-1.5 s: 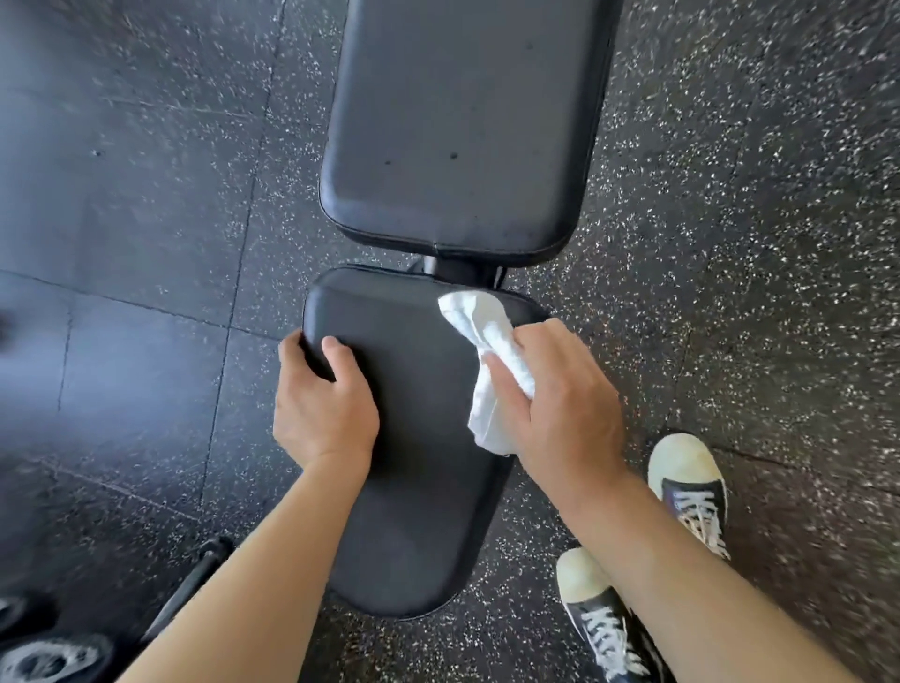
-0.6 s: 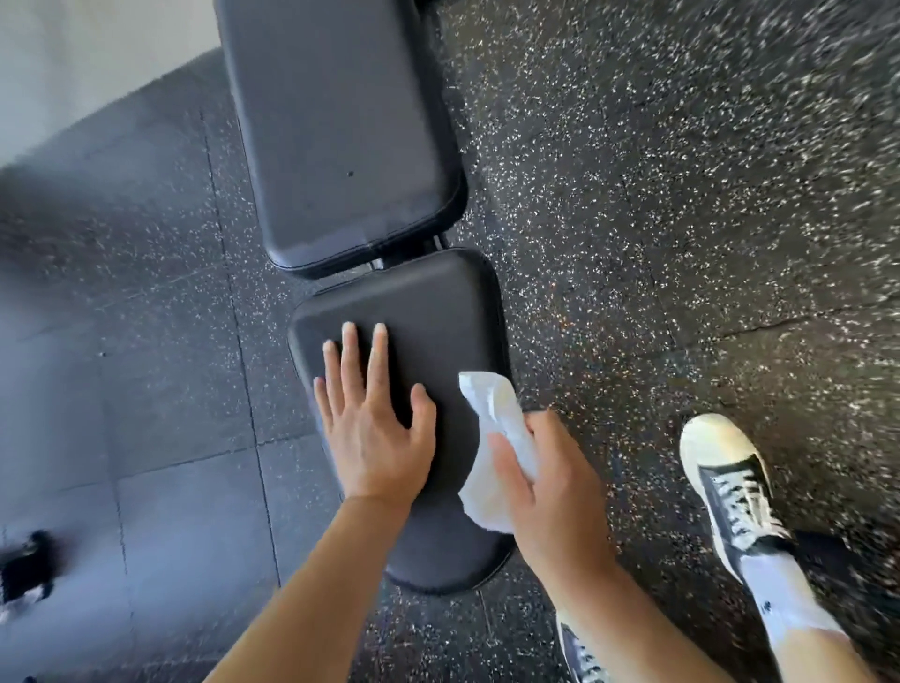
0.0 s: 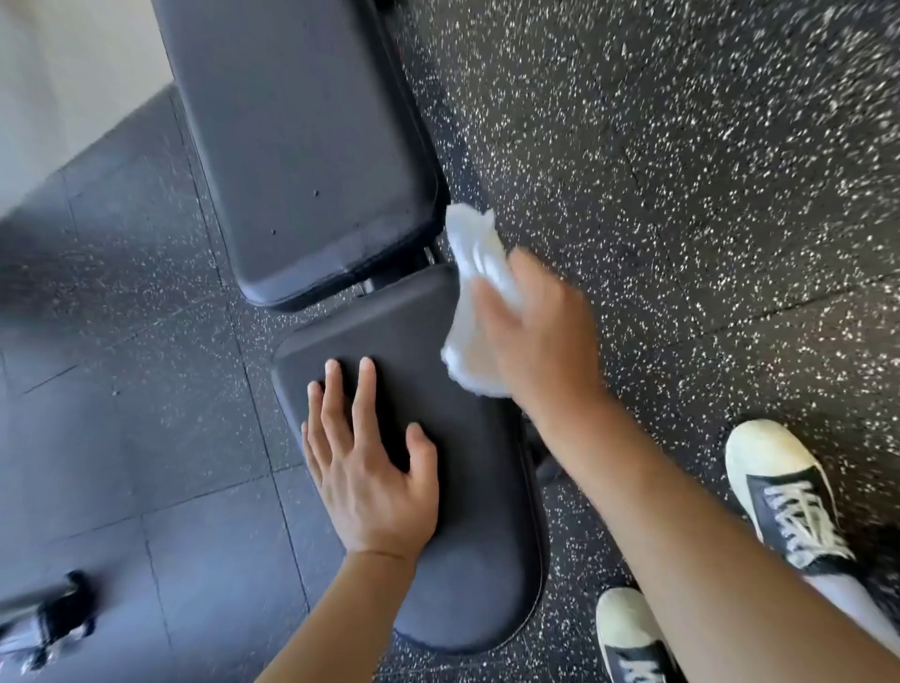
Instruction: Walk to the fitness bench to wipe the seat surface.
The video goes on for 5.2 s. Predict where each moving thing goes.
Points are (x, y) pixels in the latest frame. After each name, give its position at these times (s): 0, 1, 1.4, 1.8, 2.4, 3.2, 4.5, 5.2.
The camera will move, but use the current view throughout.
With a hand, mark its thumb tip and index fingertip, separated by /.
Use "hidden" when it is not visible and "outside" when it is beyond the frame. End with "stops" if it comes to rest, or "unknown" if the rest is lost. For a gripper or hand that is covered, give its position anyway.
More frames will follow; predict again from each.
white cleaning cloth: (475, 296) (523, 500) (415, 270) (392, 333) (260, 359) (359, 173) (315, 204) (204, 156)
left hand: (409, 429)/(362, 364) (405, 427)/(359, 366) (409, 427)/(360, 363) (411, 427)/(358, 369) (412, 424)/(346, 377) (304, 316)/(260, 298) (313, 315)/(278, 322) (316, 316)/(279, 322)
right hand: (477, 284)/(516, 313) (531, 492)/(561, 522) (419, 265)/(420, 248) (406, 326)/(377, 309) (254, 354)/(261, 341) (333, 168)/(358, 158) (289, 196)/(313, 190) (179, 156)/(203, 144)

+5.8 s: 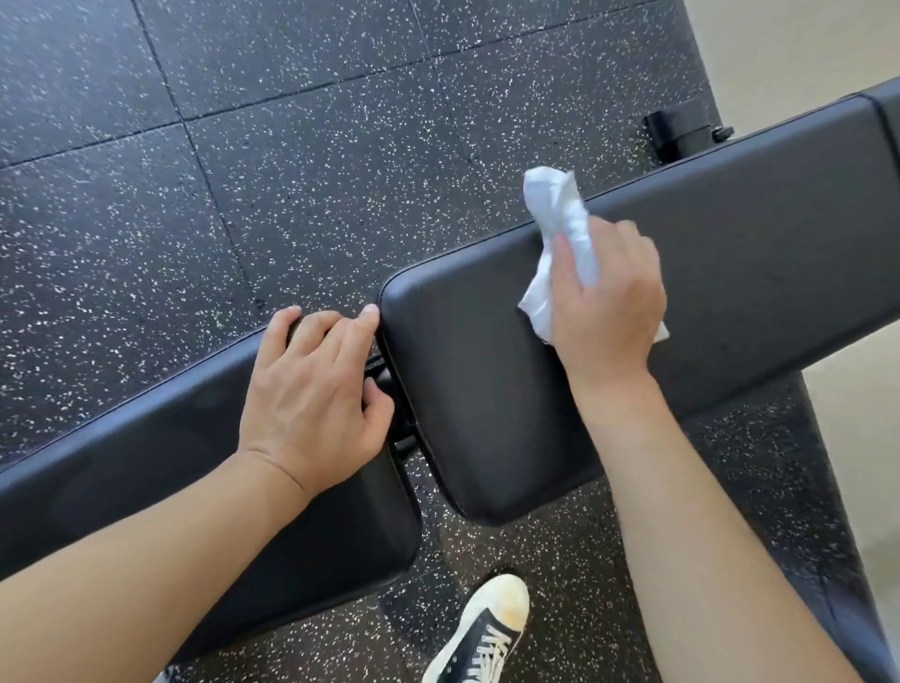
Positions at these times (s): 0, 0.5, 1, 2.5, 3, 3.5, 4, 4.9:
white cleaning cloth: (562, 251) (426, 313) (456, 225) (493, 390) (640, 417) (681, 431) (602, 445) (559, 208)
left hand: (363, 380)/(359, 313) (365, 384)/(360, 314) (363, 381)/(361, 314) (364, 385)/(362, 324) (414, 424)/(432, 355) (538, 330)/(559, 267) (528, 325)/(553, 261) (526, 326)/(525, 284)
right hand: (568, 239)/(575, 250) (439, 294)/(451, 294) (466, 206)/(478, 215) (504, 383)/(515, 382) (657, 406)/(655, 410) (700, 427)/(699, 426) (616, 438)/(622, 436) (567, 197)/(580, 206)

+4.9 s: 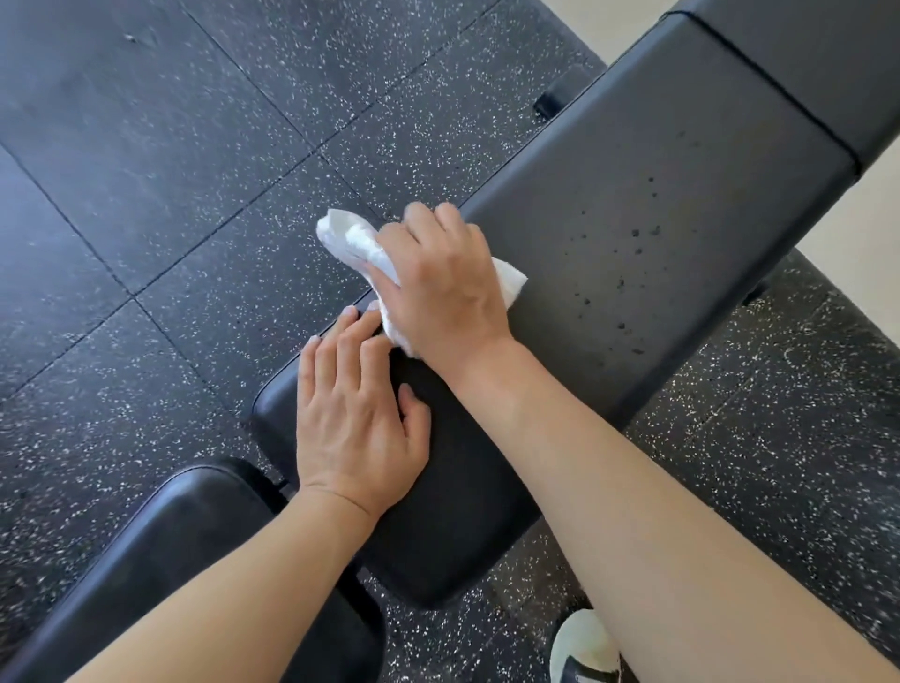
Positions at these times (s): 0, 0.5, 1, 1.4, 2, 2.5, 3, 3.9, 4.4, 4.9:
white cleaning cloth: (380, 268) (439, 337) (459, 371) (421, 279) (556, 424) (421, 330) (548, 290) (578, 336) (484, 322) (591, 286)
left hand: (400, 389)/(387, 348) (400, 391)/(388, 336) (399, 391)/(384, 330) stops
right hand: (382, 255)/(401, 257) (442, 319)/(458, 330) (467, 351)/(478, 362) (427, 263)/(439, 269) (564, 398)/(576, 417) (424, 332)/(438, 332) (552, 278)/(569, 288) (577, 312)/(606, 314) (474, 310)/(513, 317) (596, 257)/(621, 286)

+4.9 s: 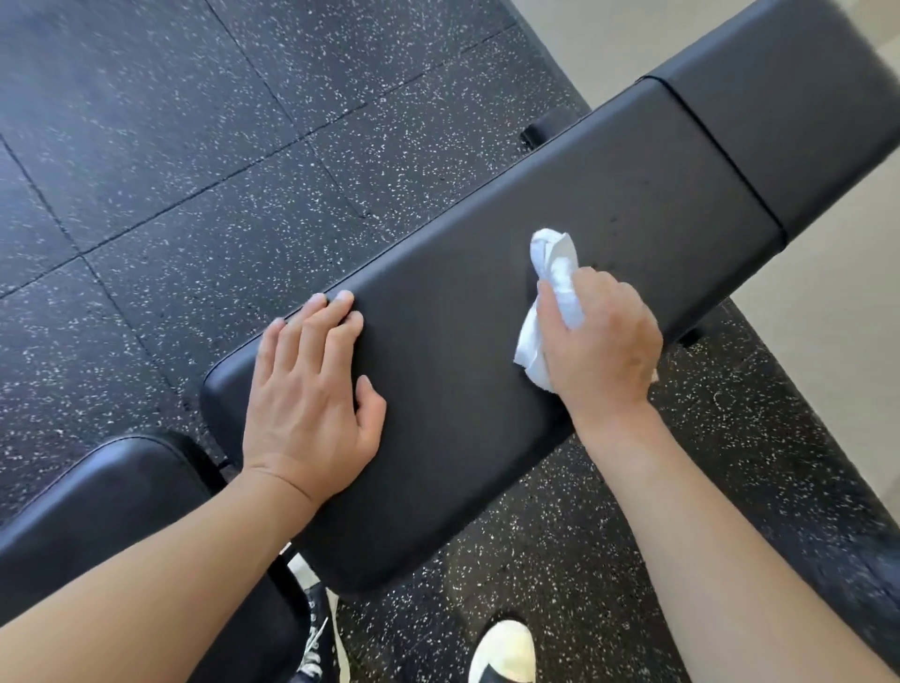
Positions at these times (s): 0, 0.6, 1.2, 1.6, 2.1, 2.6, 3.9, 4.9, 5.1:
white cleaning cloth: (550, 307) (537, 383) (440, 205) (416, 323) (661, 306) (613, 310) (469, 163) (473, 216) (592, 240)
left hand: (359, 379)/(350, 321) (359, 380)/(350, 323) (361, 378)/(351, 322) (361, 380)/(348, 325) (436, 267)/(407, 230) stops
right hand: (557, 281)/(575, 311) (538, 355)/(553, 381) (433, 182)/(452, 193) (427, 305)/(431, 304) (672, 288)/(674, 309) (615, 299)/(608, 264) (470, 138)/(475, 136) (477, 209)/(488, 211) (595, 227)/(596, 213)

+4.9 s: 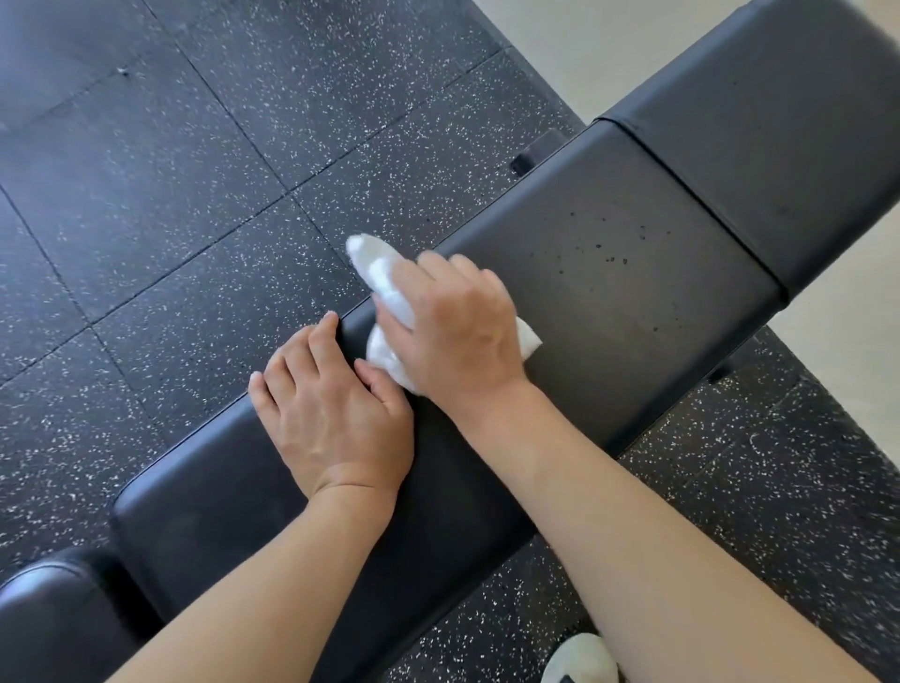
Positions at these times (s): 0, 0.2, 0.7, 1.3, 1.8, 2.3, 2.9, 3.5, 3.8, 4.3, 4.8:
white cleaning cloth: (392, 306) (529, 325) (373, 265) (346, 276) (537, 302) (494, 353) (457, 393) (430, 368) (553, 241) (641, 359) (518, 151)
left hand: (358, 367)/(325, 325) (357, 367)/(325, 327) (359, 367)/(325, 325) (358, 369)/(327, 339) (359, 366)/(326, 326) (358, 366)/(326, 325) (358, 363)/(326, 324) (358, 366)/(324, 325) (401, 365)/(359, 309) (491, 254)/(450, 237) (490, 253)/(449, 235)
right hand: (395, 300)/(410, 297) (533, 309)/(529, 295) (361, 255)/(387, 253) (341, 267)/(364, 266) (543, 282)/(552, 294) (495, 331)/(515, 338) (456, 372)/(479, 375) (434, 347)/(455, 344) (545, 220)/(575, 230) (644, 348)/(645, 345) (500, 131)/(532, 137)

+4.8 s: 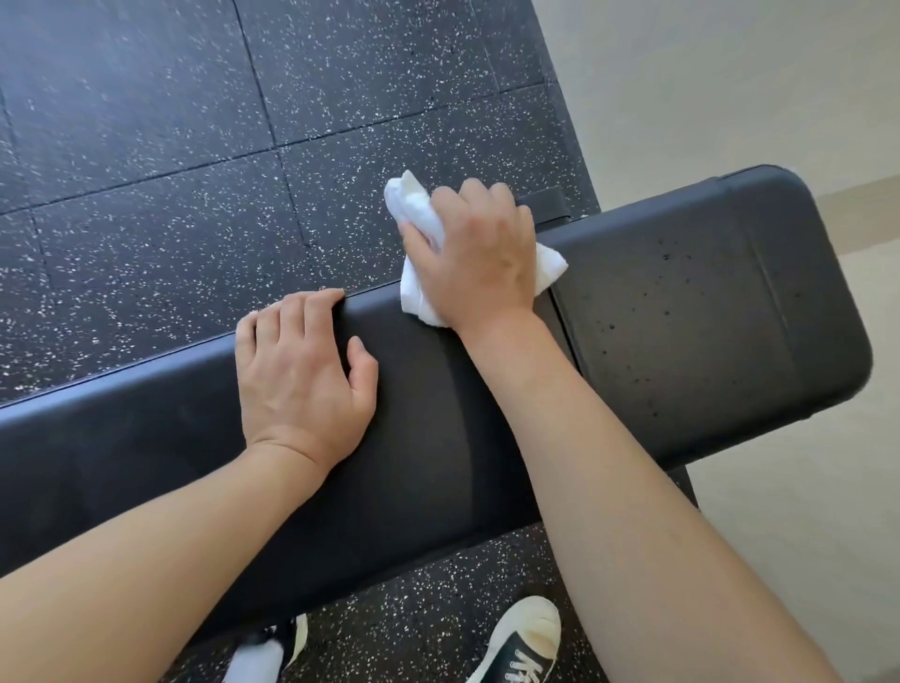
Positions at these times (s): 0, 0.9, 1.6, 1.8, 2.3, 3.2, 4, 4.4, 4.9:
white cleaning cloth: (425, 245) (471, 318) (497, 277) (523, 419) (390, 253) (455, 275) (252, 324) (438, 265) (215, 325)
left hand: (351, 341)/(327, 302) (350, 341)/(327, 300) (350, 340)/(326, 300) (350, 340)/(326, 300) (351, 341)/(328, 301) (349, 341)/(327, 304) (213, 338)/(214, 374) (202, 347)/(207, 368) (175, 344)/(185, 374)
right hand: (413, 219)/(444, 236) (470, 288)/(497, 314) (497, 242)/(526, 265) (525, 390)/(548, 420) (391, 219)/(415, 231) (449, 243)/(478, 261) (245, 287)/(273, 307) (424, 226)/(452, 257) (208, 298)/(231, 312)

